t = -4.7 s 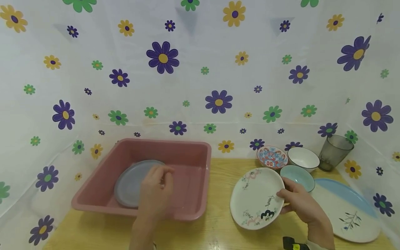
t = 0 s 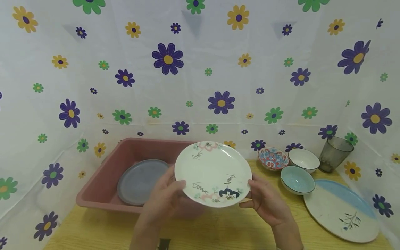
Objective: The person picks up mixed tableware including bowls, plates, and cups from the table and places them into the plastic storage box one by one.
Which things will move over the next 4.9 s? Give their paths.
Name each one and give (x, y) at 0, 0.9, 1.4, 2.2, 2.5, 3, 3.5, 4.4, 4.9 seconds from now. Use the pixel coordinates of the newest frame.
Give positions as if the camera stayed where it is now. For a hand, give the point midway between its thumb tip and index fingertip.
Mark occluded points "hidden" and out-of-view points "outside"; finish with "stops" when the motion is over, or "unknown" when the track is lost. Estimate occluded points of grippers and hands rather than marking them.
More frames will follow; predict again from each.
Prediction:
white plate with floral pattern: (213, 174) (195, 165) (186, 163) (165, 159) (159, 160) (152, 161) (146, 165) (138, 169) (137, 171)
left hand: (181, 168) (165, 164) (157, 162) (141, 161) (135, 162) (131, 164) (128, 167) (123, 171) (124, 173)
right hand: (234, 172) (221, 181) (211, 186) (197, 192) (194, 191) stops

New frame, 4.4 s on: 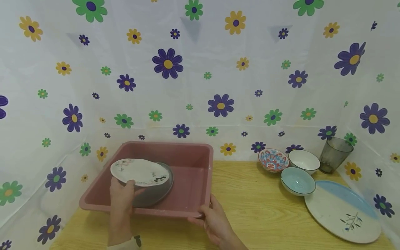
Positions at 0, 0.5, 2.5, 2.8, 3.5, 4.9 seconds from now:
white plate with floral pattern: (140, 172) (138, 174) hidden hidden hidden (148, 184)

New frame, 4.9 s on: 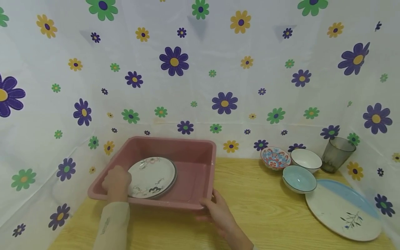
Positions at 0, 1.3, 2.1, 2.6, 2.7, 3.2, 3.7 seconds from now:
left hand: (122, 172) (127, 160) stops
right hand: (197, 187) (232, 182) (255, 187) (267, 189) (269, 190) (272, 191) (275, 192)

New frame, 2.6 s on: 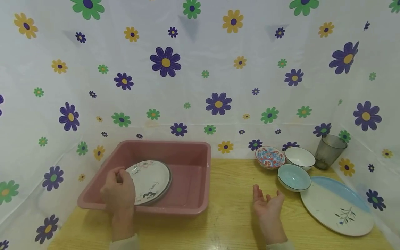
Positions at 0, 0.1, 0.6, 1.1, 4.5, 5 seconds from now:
right hand: (263, 189) (265, 190) (268, 191) (271, 191) unknown

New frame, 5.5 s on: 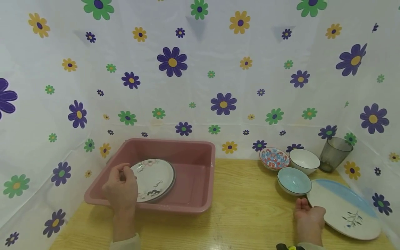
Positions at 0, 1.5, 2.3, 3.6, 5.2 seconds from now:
blue and white plate with leaf sprig: hidden (350, 206) (339, 190) (306, 167) hidden
left hand: (125, 162) (128, 162) (131, 162) (192, 165) (218, 176)

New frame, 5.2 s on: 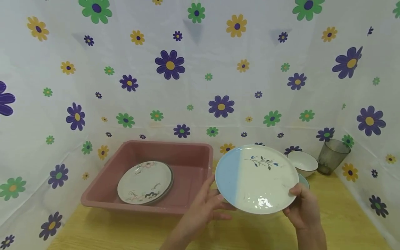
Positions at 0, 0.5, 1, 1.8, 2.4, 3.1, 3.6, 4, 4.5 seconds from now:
blue and white plate with leaf sprig: hidden (249, 183) (236, 180) (201, 163) (172, 154) (154, 156) (145, 162) (142, 168) (143, 170)
left hand: (215, 178) (207, 179) (195, 176) (165, 165) (141, 163) (127, 165) (120, 170) (120, 172) (122, 173)

